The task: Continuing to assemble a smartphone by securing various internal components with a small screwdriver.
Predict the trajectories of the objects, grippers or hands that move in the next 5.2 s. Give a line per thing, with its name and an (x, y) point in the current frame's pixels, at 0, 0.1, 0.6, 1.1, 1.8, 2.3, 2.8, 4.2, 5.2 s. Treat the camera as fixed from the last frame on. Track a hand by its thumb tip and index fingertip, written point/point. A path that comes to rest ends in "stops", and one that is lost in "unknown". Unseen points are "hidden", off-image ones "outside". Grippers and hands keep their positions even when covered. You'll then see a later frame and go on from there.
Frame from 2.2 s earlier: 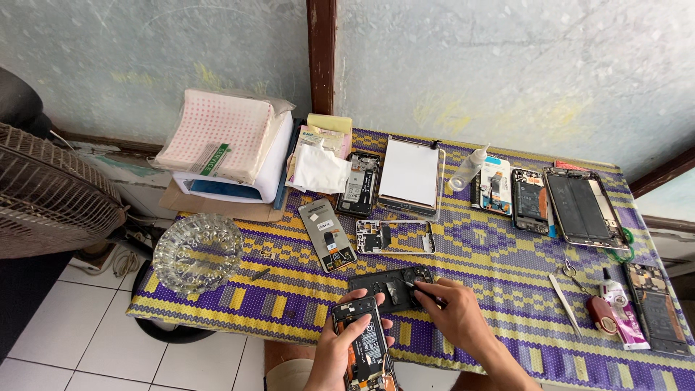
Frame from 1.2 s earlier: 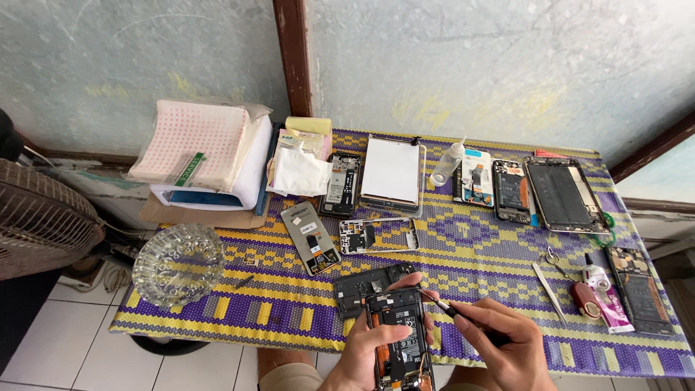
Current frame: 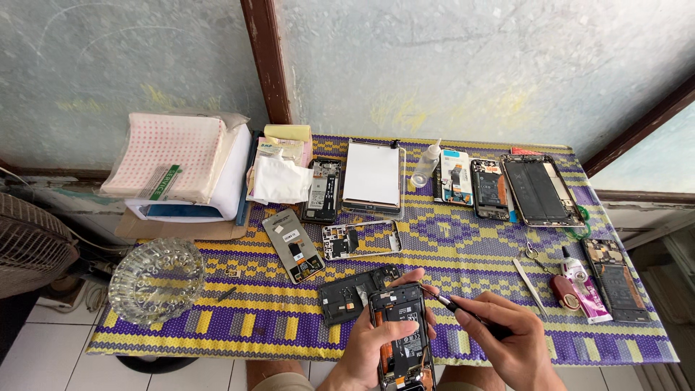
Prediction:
opened smartphone with exposed battery: (403, 340) (403, 339) (408, 337) (410, 336) (415, 347) (415, 353) (415, 352) (417, 356) (418, 357)
small black screwdriver: (467, 313) (467, 313) (470, 311) (473, 309) (450, 297) (445, 303) (437, 300) (441, 302) (434, 303)
left hand: (414, 321)/(421, 273) (414, 318)/(421, 272) (424, 319)/(422, 267) (429, 318)/(425, 267) (433, 323)/(426, 283) (424, 322)/(423, 293) (424, 321)/(422, 290) (426, 323)/(425, 297) (425, 324)/(425, 300)
right hand: (458, 319)/(449, 298) (457, 317)/(449, 299) (462, 315)/(452, 297) (468, 314)/(456, 298) (446, 318)/(450, 295) (439, 315)/(436, 301) (438, 298)/(460, 310) (442, 300)/(454, 306) (440, 312)/(449, 309)

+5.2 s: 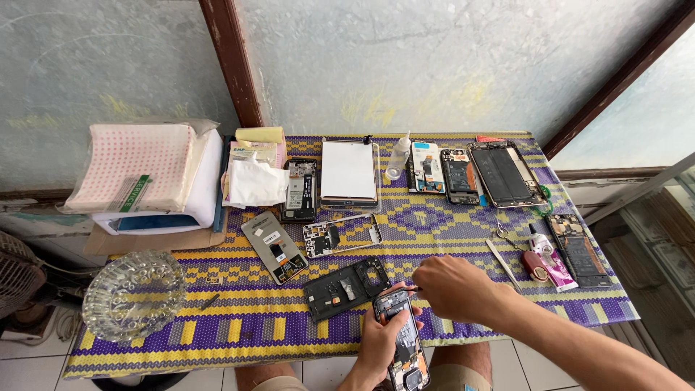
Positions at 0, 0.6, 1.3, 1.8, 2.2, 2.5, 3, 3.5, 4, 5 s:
opened smartphone with exposed battery: (403, 342) (402, 343) (403, 343) (404, 345) (400, 341) (404, 343) (400, 341) (308, 341) (297, 355) (322, 344)
small black screwdriver: (414, 289) (413, 288) (413, 288) (425, 279) (434, 271) (435, 289) (460, 289) (428, 294) (376, 277) (394, 292)
left hand: (406, 309)/(405, 287) (407, 310)/(404, 285) (408, 310)/(406, 287) (411, 315)/(414, 292) (404, 309)/(402, 283) (410, 312)/(406, 280) (411, 319)/(404, 279) (300, 313)/(291, 281) (290, 326)/(284, 294) (328, 319)/(317, 277)
right hand: (419, 296)/(428, 293) (433, 291)/(420, 283) (414, 296)/(436, 297) (420, 299)/(438, 300) (431, 278)/(430, 275) (408, 294)/(400, 289) (437, 282)/(451, 308) (409, 292)/(404, 299) (376, 285)/(362, 260) (387, 300)/(376, 278)

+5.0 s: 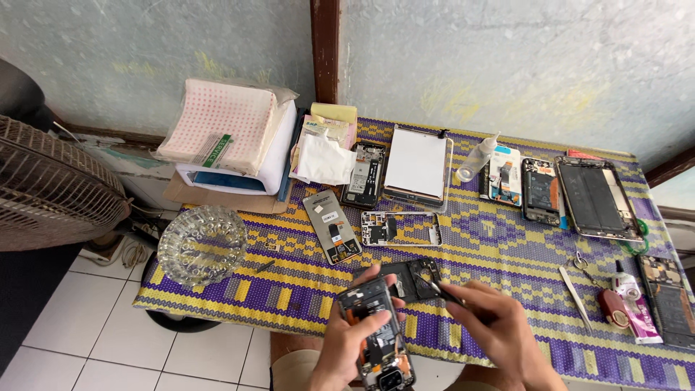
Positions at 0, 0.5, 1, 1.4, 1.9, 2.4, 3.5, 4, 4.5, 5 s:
opened smartphone with exposed battery: (375, 337) (456, 335) (463, 334) (461, 332) (461, 335) (462, 338) (468, 325) (464, 329) (458, 331) (454, 335)
small black screwdriver: (458, 303) (507, 342) (511, 338) (512, 338) (503, 325) (488, 309) (506, 299) (496, 297) (492, 299) (472, 299)
left hand: (386, 315)/(378, 268) (474, 308)/(465, 263) (477, 300)/(474, 263) (477, 300)/(471, 260) (483, 309)/(475, 266) (474, 297)/(485, 276) (476, 285)/(483, 261) (474, 288)/(482, 264) (467, 292)/(473, 267) (463, 294)/(468, 271)
right hand: (450, 309)/(440, 283) (484, 336)/(480, 323) (486, 333)/(488, 317) (485, 336)/(490, 316) (504, 333)/(491, 315) (500, 324)/(520, 334) (512, 303)/(514, 301) (508, 301)/(496, 280) (488, 309)/(485, 282) (476, 305)/(508, 321)

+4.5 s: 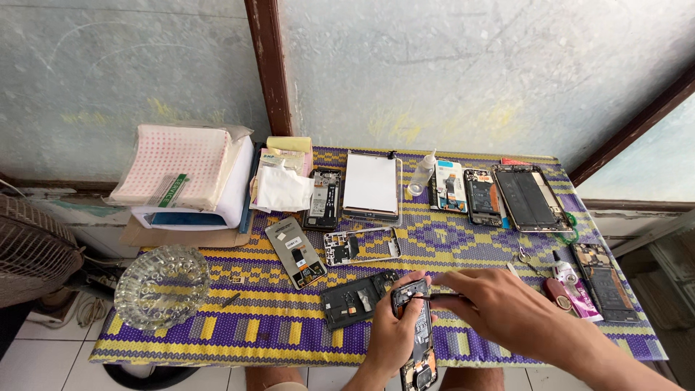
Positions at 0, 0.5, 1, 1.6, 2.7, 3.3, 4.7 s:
opened smartphone with exposed battery: (416, 335) (414, 339) (417, 356) (396, 357) (327, 364) (324, 364) (430, 340)
small black screwdriver: (437, 298) (422, 301) (429, 317) (408, 317) (374, 299) (383, 288) (474, 333)
left hand: (419, 296)/(423, 272) (416, 299)/(420, 277) (418, 315)/(420, 292) (395, 319)/(397, 299) (317, 334)/(321, 312) (315, 332)/(320, 309) (443, 306)/(443, 283)
right hand: (433, 307)/(429, 283) (426, 306)/(456, 317) (427, 326)/(441, 321) (402, 321)/(420, 332) (379, 299)/(354, 281) (372, 293)/(369, 281) (453, 334)/(452, 318)

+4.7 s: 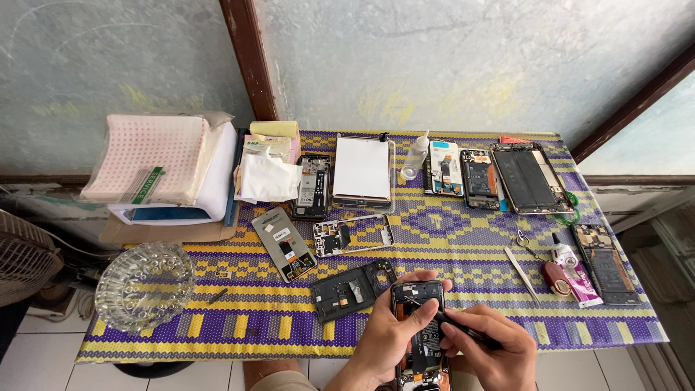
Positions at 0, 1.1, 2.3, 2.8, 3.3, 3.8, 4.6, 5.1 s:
opened smartphone with exposed battery: (420, 338) (415, 334) (410, 339) (410, 337) (410, 335) (405, 332) (403, 334) (398, 334)
small black screwdriver: (467, 330) (469, 327) (436, 321) (429, 316) (421, 301) (417, 296) (404, 295) (400, 294)
left hand: (434, 302)/(435, 277) (411, 286)/(426, 273) (418, 300)/(432, 280) (416, 294)/(428, 275) (415, 289)/(427, 270) (407, 286)/(418, 268) (409, 298)/(416, 270) (404, 299)/(410, 270)
right hand: (445, 331)/(444, 315) (457, 333)/(454, 314) (449, 343)/(440, 320) (441, 333)/(431, 312) (425, 322)/(451, 322) (428, 318)/(442, 302) (421, 321)/(414, 291) (412, 322)/(409, 296)

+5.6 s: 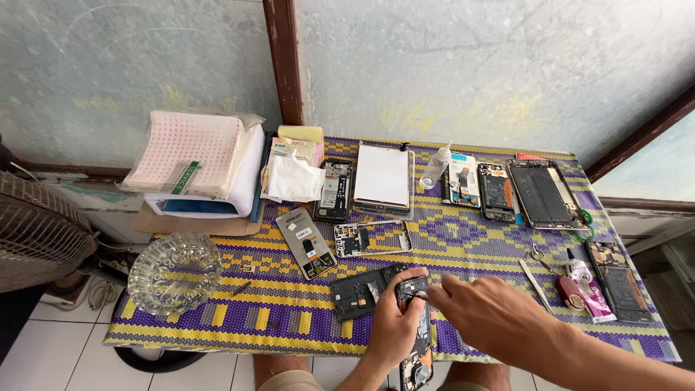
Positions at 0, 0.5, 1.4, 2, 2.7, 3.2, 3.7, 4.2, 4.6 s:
opened smartphone with exposed battery: (416, 332) (412, 338) (338, 358) (338, 357) (374, 340) (373, 340) (376, 341) (377, 341) (400, 338)
small black screwdriver: (421, 295) (421, 301) (396, 288) (395, 289) (427, 323) (421, 324) (425, 323) (432, 316) (444, 316)
left hand: (421, 298)/(428, 272) (414, 301)/(421, 275) (324, 325)/(337, 311) (335, 329)/(338, 307) (383, 311)/(377, 282) (379, 305)/(378, 282) (380, 303)/(382, 283) (374, 296)/(382, 285) (408, 299)/(410, 285)
right hand: (453, 307)/(445, 304) (451, 307)/(438, 307) (388, 294)/(383, 279) (389, 294)/(383, 280) (416, 330)/(407, 312) (412, 330)/(401, 311) (414, 331)/(403, 310) (422, 325)/(413, 304) (453, 329)/(444, 311)

